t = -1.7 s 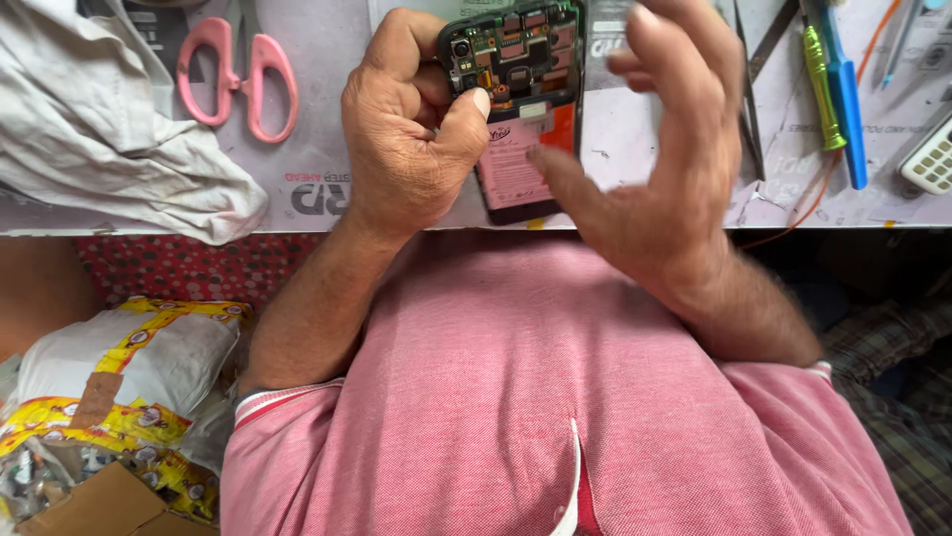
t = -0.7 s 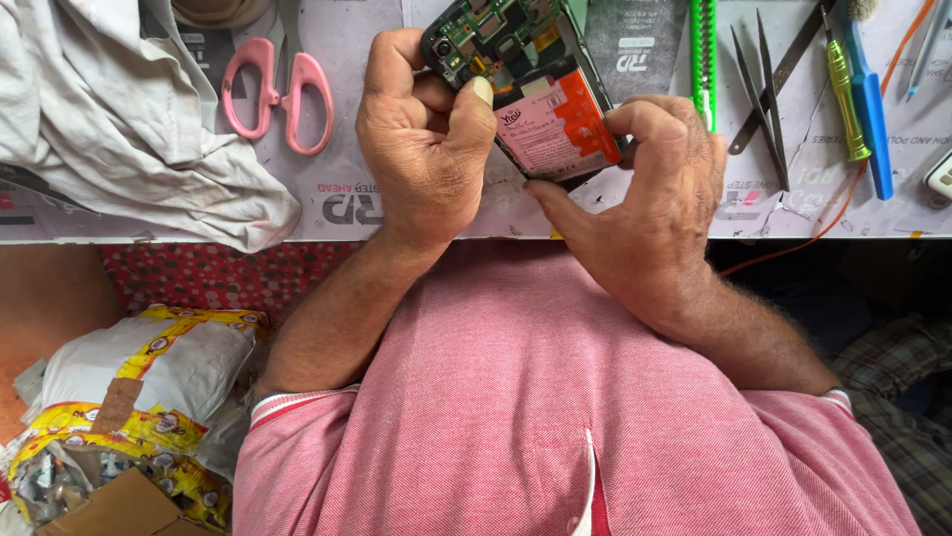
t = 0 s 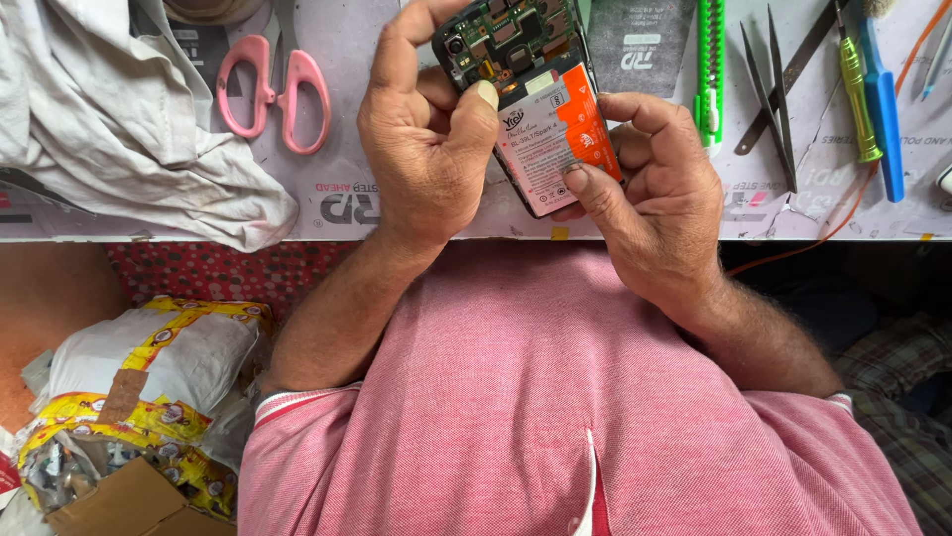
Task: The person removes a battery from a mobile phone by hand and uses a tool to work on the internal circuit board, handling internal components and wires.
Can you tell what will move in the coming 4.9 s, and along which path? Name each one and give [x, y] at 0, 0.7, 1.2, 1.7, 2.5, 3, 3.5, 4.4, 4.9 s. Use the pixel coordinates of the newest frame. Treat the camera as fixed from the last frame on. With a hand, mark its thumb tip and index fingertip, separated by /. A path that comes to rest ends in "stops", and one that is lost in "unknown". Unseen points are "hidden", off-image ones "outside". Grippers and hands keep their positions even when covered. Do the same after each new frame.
left hand: [483, 91]/[459, 29] [470, 84]/[459, 5] [466, 79]/outside [462, 81]/[472, 15] [482, 93]/[477, 14] [487, 93]/[479, 14] [489, 84]/[481, 4] [492, 83]/[481, 9] [491, 81]/[482, 16]

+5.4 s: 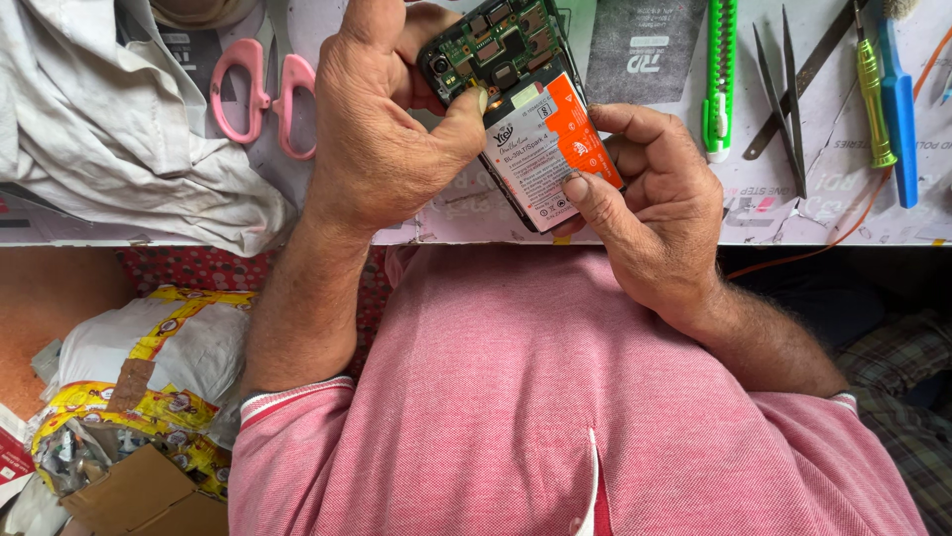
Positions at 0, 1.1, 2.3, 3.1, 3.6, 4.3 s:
left hand: [482, 85]/outside [474, 89]/outside [477, 85]/outside [478, 84]/outside [476, 88]/outside [467, 98]/[467, 2]

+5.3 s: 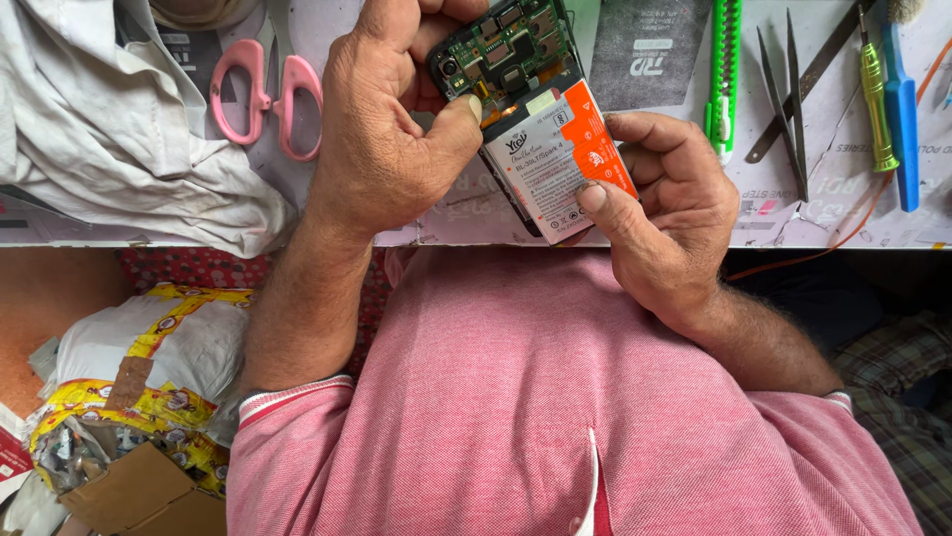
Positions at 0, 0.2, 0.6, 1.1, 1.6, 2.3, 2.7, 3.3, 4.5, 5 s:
opened black smartphone: [522, 107] [521, 108] [522, 108] [518, 110] [519, 110] [518, 109] [514, 110] [517, 114] [519, 126] [512, 121]
white and orange phone battery: [561, 161] [558, 160] [557, 160] [556, 162] [557, 162] [556, 161] [551, 160] [546, 159] [535, 153] [533, 144]
left hand: [473, 97]/[474, 13] [475, 96]/[472, 10] [480, 94]/[472, 13] [485, 98]/[472, 18] [483, 96]/[462, 2] [483, 97]/outside [481, 100]/outside [443, 87]/outside [433, 68]/[463, 79] [425, 61]/[460, 72]
right hand: [591, 190]/[614, 131] [591, 187]/[611, 125] [589, 188]/[610, 131] [587, 188]/[607, 125] [585, 187]/[605, 125] [583, 189]/[604, 127] [580, 189]/[601, 123] [577, 184]/[599, 127] [548, 206]/[591, 135] [533, 215]/[591, 127]

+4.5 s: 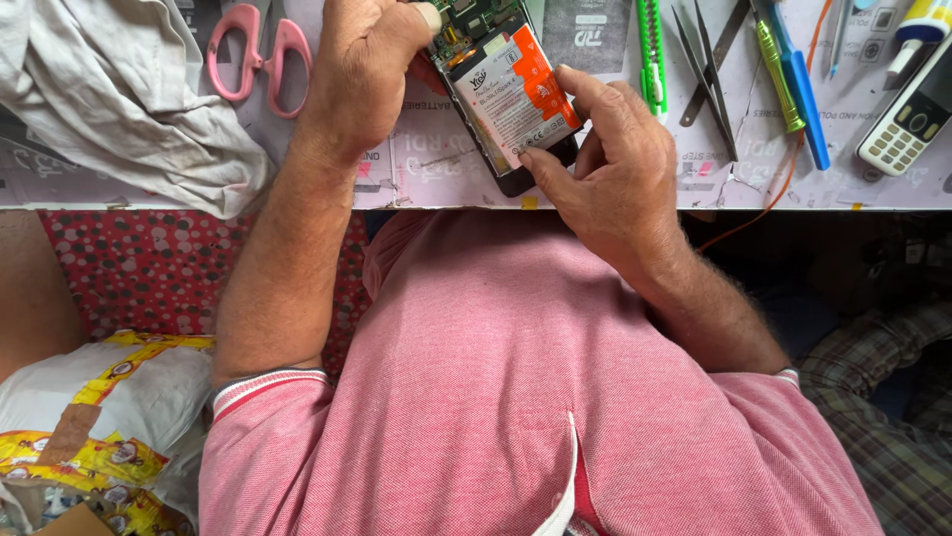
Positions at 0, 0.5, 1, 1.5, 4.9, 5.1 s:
opened black smartphone: [498, 71] [492, 67] [490, 69] [484, 73] [486, 124] [470, 115]
white and orange phone battery: [513, 100] [510, 95] [508, 100] [501, 104] [490, 120] [476, 110]
left hand: [425, 17]/[450, 32] [419, 7]/[447, 24] [451, 28]/[460, 32] [451, 26]/[451, 47] [460, 64]/[451, 86] [460, 57]/[454, 81]
right hand: [527, 155]/[559, 73] [515, 168]/[559, 69] [508, 176]/[553, 84] [498, 178]/[543, 92] [616, 271]/[645, 266] [546, 207]/[568, 196]

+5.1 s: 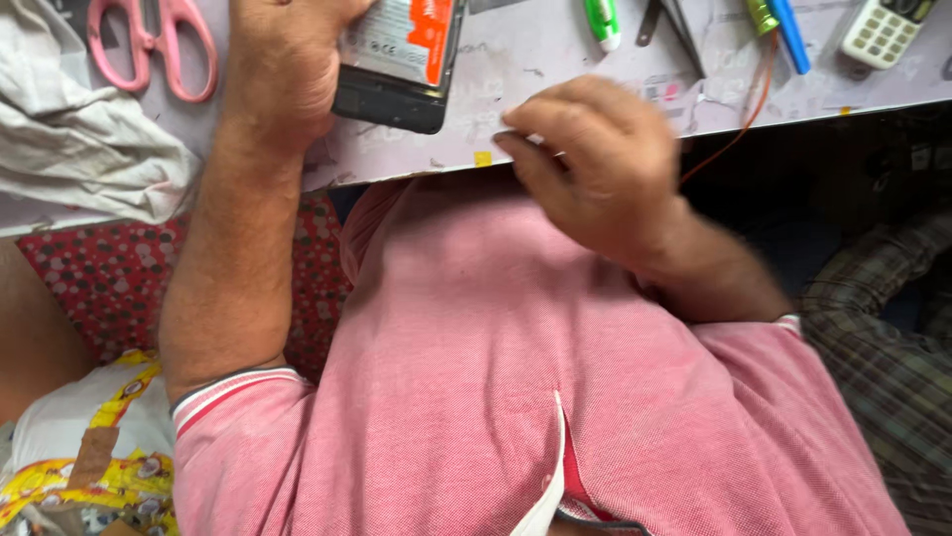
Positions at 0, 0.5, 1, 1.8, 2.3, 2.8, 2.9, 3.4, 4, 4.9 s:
opened black smartphone: [402, 45] [408, 27] [411, 7] [398, 1] [389, 2] outside stops
white and orange phone battery: [402, 33] [420, 27] [405, 10] [389, 16] [385, 27] outside stops
left hand: outside/[371, 2] outside [432, 48]/outside [390, 51]/outside [408, 74]/[354, 4] [431, 7]/outside [436, 9]/outside outside [437, 0]/outside [434, 11]/outside
right hand: [493, 133]/[512, 114] [463, 91]/[465, 58] [531, 56]/[539, 18] [560, 12]/outside [572, 6]/outside [483, 48]/[494, 30] [481, 47]/[493, 26] [488, 44]/[501, 15] [499, 44]/[512, 16] [502, 54]/[518, 26]

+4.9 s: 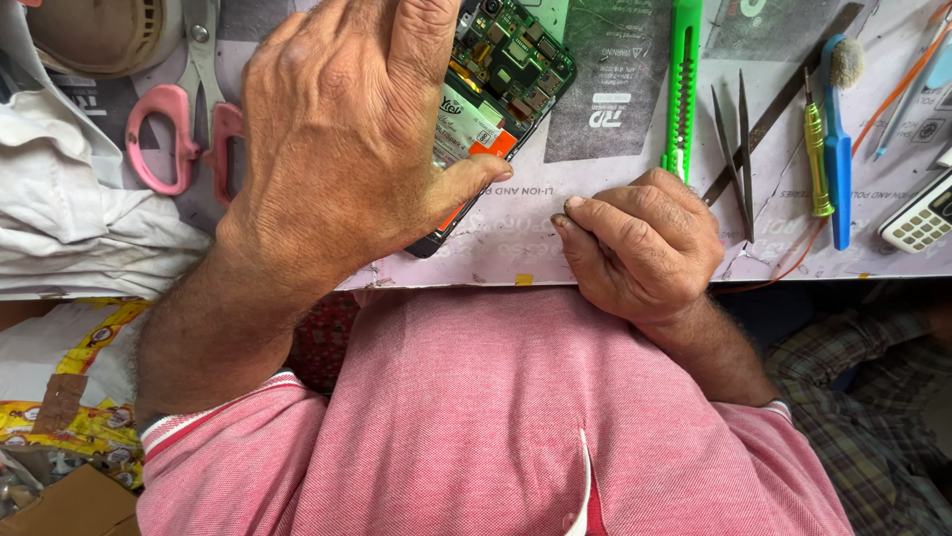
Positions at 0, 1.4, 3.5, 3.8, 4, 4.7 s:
opened black smartphone: [479, 119] [479, 119] hidden [482, 136] [491, 130] [500, 137]
white and orange phone battery: [464, 146] [464, 146] hidden [466, 176] [474, 170] [485, 177]
yellow-green precision screwdriver: [817, 152] [817, 152] [799, 215] [782, 150] [810, 80] [732, 43]
right hand: [554, 211]/[578, 204] [553, 211]/[577, 206] [805, 228]/[805, 199] [732, 158]/[783, 117] [766, 87]/[942, 45] [756, 52]/[936, 27]

